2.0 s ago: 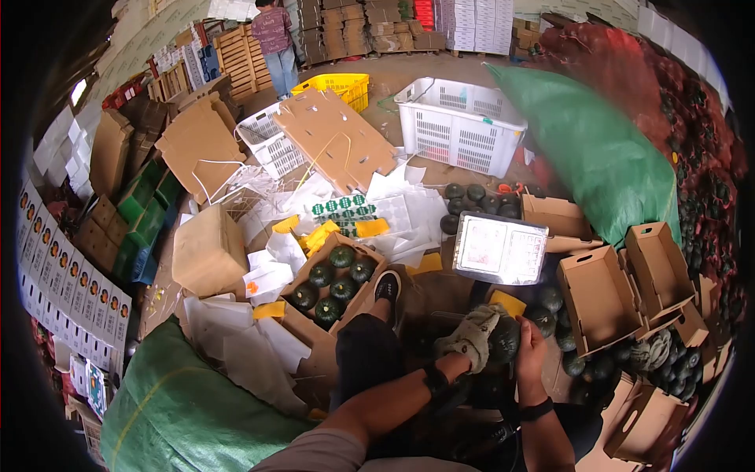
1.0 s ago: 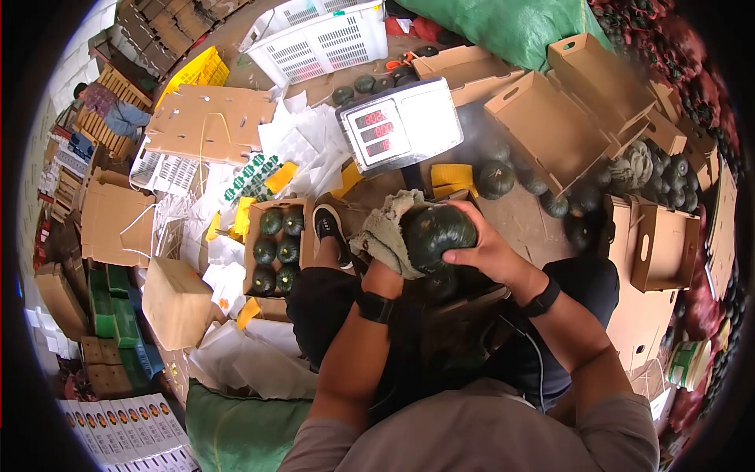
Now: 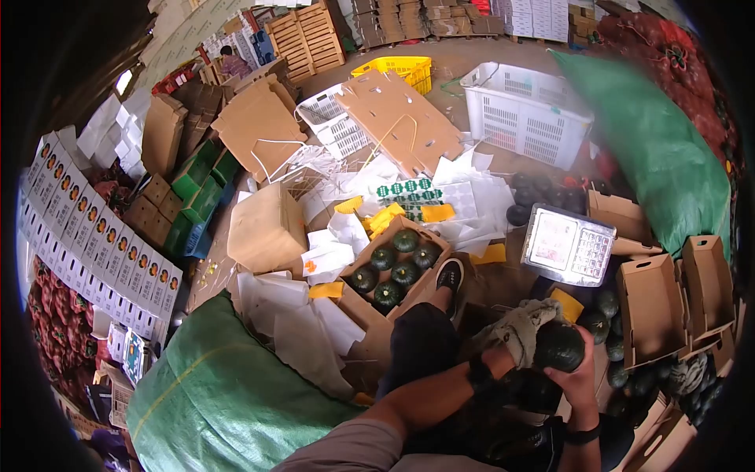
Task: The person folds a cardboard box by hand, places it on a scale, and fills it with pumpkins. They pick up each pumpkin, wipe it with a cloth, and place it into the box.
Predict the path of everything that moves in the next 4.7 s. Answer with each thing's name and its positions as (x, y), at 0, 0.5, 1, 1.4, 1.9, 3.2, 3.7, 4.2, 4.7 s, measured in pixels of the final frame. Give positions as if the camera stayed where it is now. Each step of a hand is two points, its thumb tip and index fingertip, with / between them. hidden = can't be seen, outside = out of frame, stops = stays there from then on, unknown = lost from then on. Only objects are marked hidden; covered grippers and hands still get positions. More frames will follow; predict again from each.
beige wiping cloth: (517, 330) (500, 306) (498, 301) (529, 320) (547, 354) (531, 324) (542, 337) (529, 340) (537, 343)
dark green pumpkin: (558, 347) (524, 351) (530, 338) hidden hidden hidden hidden hidden hidden
dark green pumpkin: (511, 382) (511, 382) (508, 377) (560, 345) (590, 330) (567, 345) (581, 336) (567, 355) (570, 360)
left hand: (550, 346)/(556, 310) (524, 313)/(518, 299) (509, 292)/(514, 293) (546, 297)/(562, 298) (568, 327)/(582, 326) (560, 339)/(567, 315) (572, 340)/(577, 317) (557, 346)/(565, 327) (562, 354)/(571, 336)
right hand: (548, 364)/(576, 323) (517, 364)/(527, 333) (489, 385)/(506, 361) (558, 348)/(573, 324) (571, 336)/(594, 321) (546, 367)/(581, 329) (560, 354)/(589, 322) (548, 379)/(573, 341) (550, 382)/(578, 343)

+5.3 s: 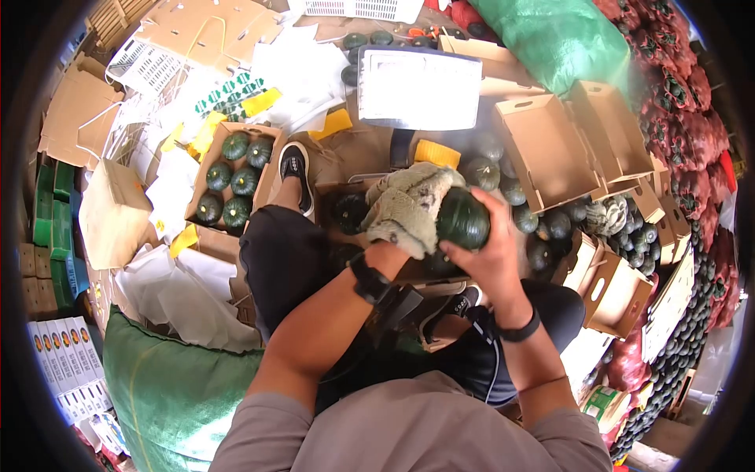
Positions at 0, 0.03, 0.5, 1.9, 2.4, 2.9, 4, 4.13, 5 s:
beige wiping cloth: (407, 209) (405, 206) (402, 206) (392, 216) (396, 216) (408, 220) (393, 204) (400, 222) (407, 218)
dark green pumpkin: (462, 219) (461, 222) (456, 224) (451, 223) (453, 202) (455, 193) (454, 203) (446, 203) (448, 197)
left hand: (451, 210)/(451, 181) (452, 212)/(453, 180) (448, 207)/(444, 175) (446, 212)/(438, 181) (436, 197)/(427, 175) (455, 206)/(444, 169) (431, 176)/(436, 168) (445, 197)/(448, 180) (444, 184)/(449, 174)
right hand: (449, 240)/(481, 188) (447, 245)/(479, 189) (447, 248)/(472, 188) (462, 233)/(460, 201) (449, 222)/(462, 192) (440, 205)/(473, 176) (488, 196)/(457, 185) (476, 198)/(474, 176) (514, 213)/(524, 192)

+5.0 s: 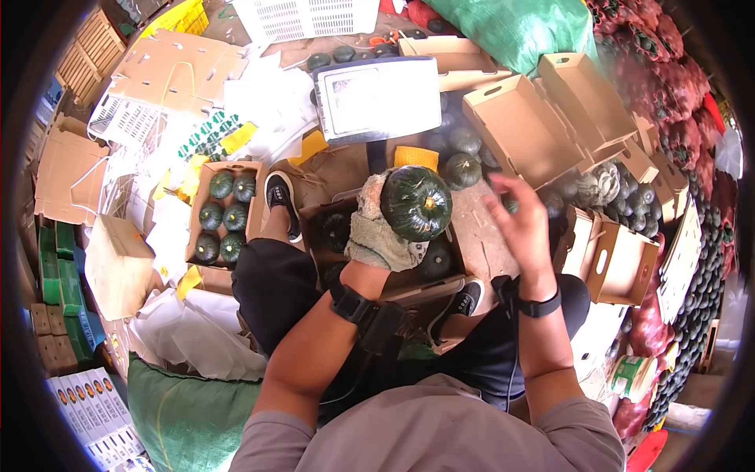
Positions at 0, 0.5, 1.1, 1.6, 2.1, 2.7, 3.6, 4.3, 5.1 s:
beige wiping cloth: (380, 230) (360, 217) (257, 204) (282, 201) (390, 231) (376, 212) (367, 217) (363, 218) (372, 226)
dark green pumpkin: (415, 203) (426, 241) (384, 266) (394, 268) stops
dark green pumpkin: (435, 260) (435, 260) (435, 260) (391, 213) (454, 156) (419, 217) (419, 221) (409, 242) (415, 208)
left hand: (408, 191)/(414, 179) (386, 188)/(379, 183) (302, 235)/(274, 201) (319, 239)/(297, 201) (462, 212)/(470, 190) (428, 217)/(417, 184) (403, 196)/(413, 183) (405, 219)/(408, 187) (410, 210)/(404, 189)
right hand: (486, 205)/(493, 182) (464, 207)/(412, 203) (377, 277)/(369, 248) (410, 203)/(388, 195) (438, 166)/(466, 133) (404, 217)/(421, 180) (410, 239)/(425, 185) (417, 265)/(409, 205) (435, 208)/(414, 197)

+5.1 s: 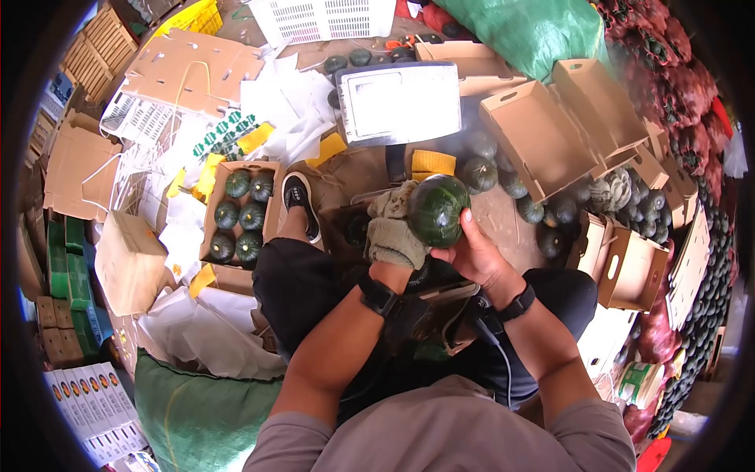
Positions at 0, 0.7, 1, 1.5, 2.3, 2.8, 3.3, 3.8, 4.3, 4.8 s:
beige wiping cloth: (395, 228) (387, 220) (395, 216) (367, 208) (335, 208) (380, 204) (430, 230) (399, 218) (398, 226) (402, 222)
dark green pumpkin: (439, 211) (434, 214) (436, 200) (420, 215) hidden hidden hidden hidden hidden hidden
dark green pumpkin: hidden hidden hidden hidden (429, 208) (467, 208) (478, 184) (452, 224) (448, 205) (449, 209)
left hand: (432, 213)/(427, 192) (430, 221)/(411, 185) (427, 205)/(416, 180) (389, 195)/(380, 173) (363, 222)/(349, 193) (407, 201)/(402, 185) (436, 202)/(448, 192) (436, 203)/(444, 194) (439, 218)/(436, 186) (431, 211)/(435, 184)
right hand: (460, 211)/(437, 200) (440, 228)/(450, 183) (433, 221)/(453, 177) (426, 232)/(442, 186) (421, 225)/(426, 197) (503, 213)/(480, 187) (458, 193)/(481, 164) (458, 213)/(458, 183) (448, 213)/(459, 183) (440, 232)/(460, 179)

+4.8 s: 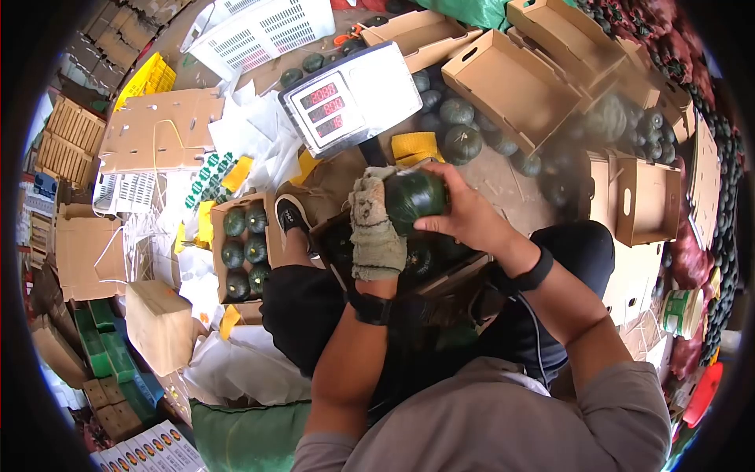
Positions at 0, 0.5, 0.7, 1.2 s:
beige wiping cloth: (375, 227) (369, 224) (370, 229) (334, 226)
left hand: (402, 206)/(398, 178) (398, 202)/(396, 176) (357, 184)/(380, 168) (350, 224)/(331, 202)
right hand: (417, 226)/(423, 164) (414, 234)/(418, 165) (397, 224)/(421, 162) (410, 209)/(406, 183)

